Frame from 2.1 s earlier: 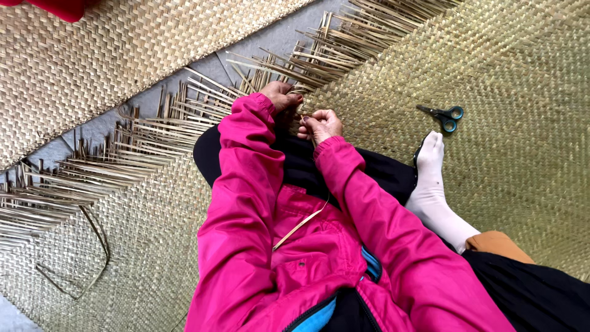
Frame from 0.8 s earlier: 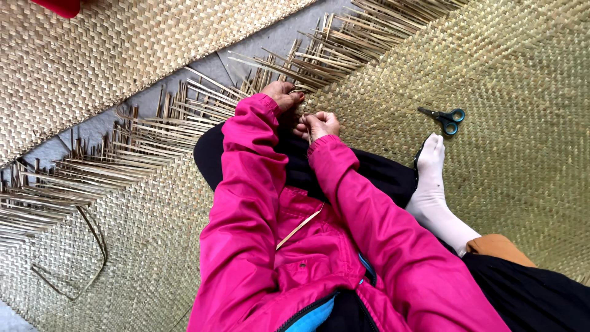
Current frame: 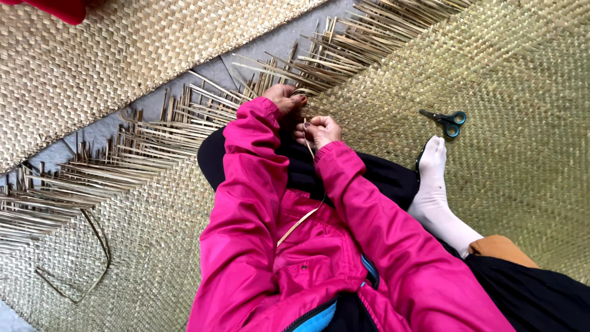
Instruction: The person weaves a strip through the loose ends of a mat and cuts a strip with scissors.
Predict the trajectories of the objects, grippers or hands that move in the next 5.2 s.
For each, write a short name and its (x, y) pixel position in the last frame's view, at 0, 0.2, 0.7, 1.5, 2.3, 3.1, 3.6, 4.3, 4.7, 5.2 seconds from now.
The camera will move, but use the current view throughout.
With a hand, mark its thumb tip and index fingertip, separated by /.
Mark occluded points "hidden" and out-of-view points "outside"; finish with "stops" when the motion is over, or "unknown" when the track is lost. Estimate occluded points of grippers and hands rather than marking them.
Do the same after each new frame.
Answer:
long pale reed strip: (324, 197) (324, 201) (326, 200) (330, 201) (329, 200) (330, 195) (307, 186) (313, 180) stops
right hand: (303, 122)/(312, 119) (302, 120)/(311, 117) (302, 117)/(311, 115) (307, 110)/(307, 103) (301, 125)/(310, 121) (303, 120)/(311, 116) (322, 108)/(321, 104) (314, 113)/(319, 109) (308, 113)/(319, 107) (309, 115)/(317, 108)

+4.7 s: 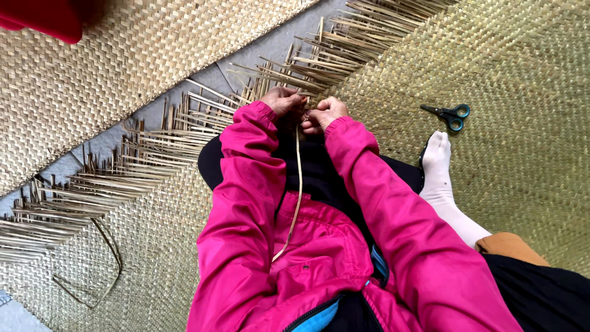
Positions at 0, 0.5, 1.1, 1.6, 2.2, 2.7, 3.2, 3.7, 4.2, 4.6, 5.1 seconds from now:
bunch of loose reed ends: (289, 80) (289, 80) (289, 80) (289, 80) (289, 80) (289, 80) (289, 80) (294, 86) (304, 94) (302, 83) (326, 69)
left hand: (306, 100)/(307, 104) (303, 99)/(305, 106) (304, 97)/(304, 106) (303, 98)/(304, 106) (303, 98)/(304, 105) (303, 98)/(305, 102) (305, 99)/(303, 92) (294, 99)/(302, 63) (290, 102)/(298, 77) (282, 94)/(283, 83) (290, 97)/(291, 87)
right hand: (305, 112)/(316, 106) (306, 114)/(313, 107) (308, 112)/(316, 108) (310, 109)/(318, 106) (313, 111)/(317, 106) (315, 105)/(314, 94) (374, 9)/(377, 3) (339, 84)/(337, 76) (329, 98)/(319, 86) (318, 95)/(317, 90) (334, 69)/(332, 64)

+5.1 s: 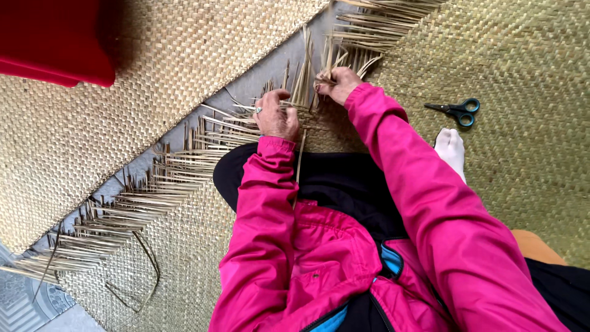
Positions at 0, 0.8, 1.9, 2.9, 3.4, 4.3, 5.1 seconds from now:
bunch of loose reed ends: (324, 79) (329, 76) (331, 75) (328, 83) (317, 100) (335, 84) (327, 96)
left hand: (287, 109)/(287, 100) (305, 104)/(301, 101) (304, 105)/(303, 98) (300, 109)/(304, 102) (308, 109)/(306, 107) (314, 101)/(303, 108) (309, 105)/(303, 100)
right hand: (328, 79)/(325, 75) (316, 88)/(317, 87) (318, 82)/(316, 82) (312, 90)/(314, 87) (308, 104)/(307, 94) (315, 96)/(316, 99) (317, 101)/(319, 99)

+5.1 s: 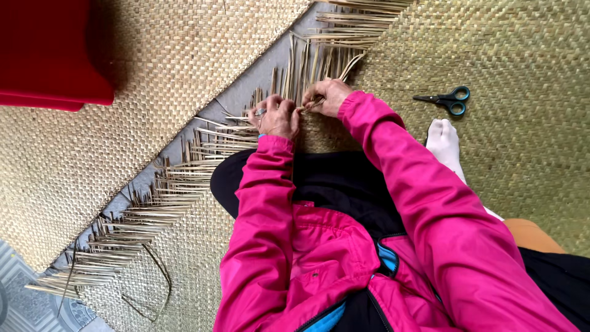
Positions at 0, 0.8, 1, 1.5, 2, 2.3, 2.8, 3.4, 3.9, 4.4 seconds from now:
bunch of loose reed ends: (316, 100) (317, 77) (322, 78) (326, 75) (325, 77) (327, 79) (313, 85) (327, 81) (326, 79) (324, 68)
left hand: (297, 111)/(291, 106) (298, 116)/(302, 99) (297, 111)/(294, 103) (300, 113)/(303, 104) (302, 116)/(306, 97) (302, 111)/(298, 101) (301, 107)/(303, 101) (305, 106)/(300, 101) (308, 105)/(304, 106) (303, 106)/(307, 97)
right hand: (305, 106)/(308, 104) (305, 88)/(310, 85) (308, 86)/(310, 84) (309, 83)/(310, 82) (309, 80)/(310, 84) (315, 88)/(315, 94) (315, 98)/(312, 94) (314, 90)/(321, 89) (314, 88)/(319, 84) (318, 78)/(317, 76)

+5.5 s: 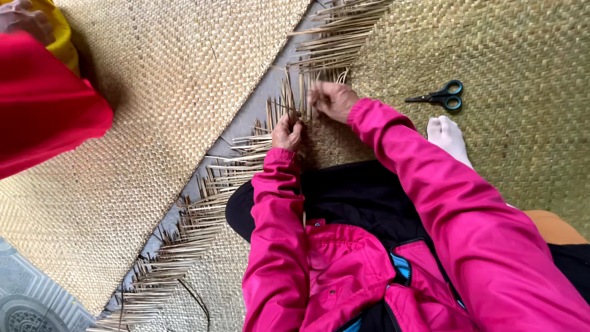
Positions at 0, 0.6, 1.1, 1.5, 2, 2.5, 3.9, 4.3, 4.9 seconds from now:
bunch of loose reed ends: (295, 109) (303, 113) (299, 117) (303, 106) (305, 97) (307, 90) (310, 96) (310, 97) (310, 104)
left hand: (300, 123)/(299, 118) (295, 126)/(294, 123) (291, 131)/(290, 122) (293, 126)/(292, 119) (299, 119)/(300, 117) (301, 118)/(303, 106) (302, 120)/(299, 114) (304, 124)/(308, 120) (306, 129)/(307, 118)
right hand: (312, 110)/(309, 105) (313, 117)/(309, 113) (308, 117)/(305, 113) (306, 114)/(304, 107) (306, 111)/(302, 105) (304, 96)/(301, 100) (310, 102)/(309, 102) (313, 107)/(308, 101) (315, 106)/(311, 106)

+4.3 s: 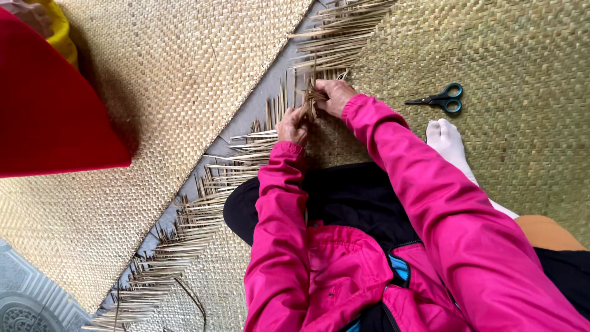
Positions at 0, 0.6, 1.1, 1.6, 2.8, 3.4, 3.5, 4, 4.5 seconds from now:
bunch of loose reed ends: (313, 96) (313, 102) (313, 95) (321, 81) (322, 82) (318, 93) (311, 101) (325, 88) (315, 95)
left hand: (306, 123)/(310, 119) (308, 128)/(309, 117) (306, 145)/(308, 109) (304, 130)/(296, 123) (308, 115)/(304, 106) (311, 119)/(317, 118) (312, 119)/(316, 113) (315, 124)/(317, 108) (315, 111)/(311, 108)
right hand: (315, 105)/(311, 100) (317, 105)/(313, 105) (315, 99)/(320, 99) (318, 92)/(318, 95) (315, 82)/(318, 93) (320, 107)/(323, 101) (318, 106)/(319, 101) (320, 94)/(320, 95) (320, 104)/(320, 98)

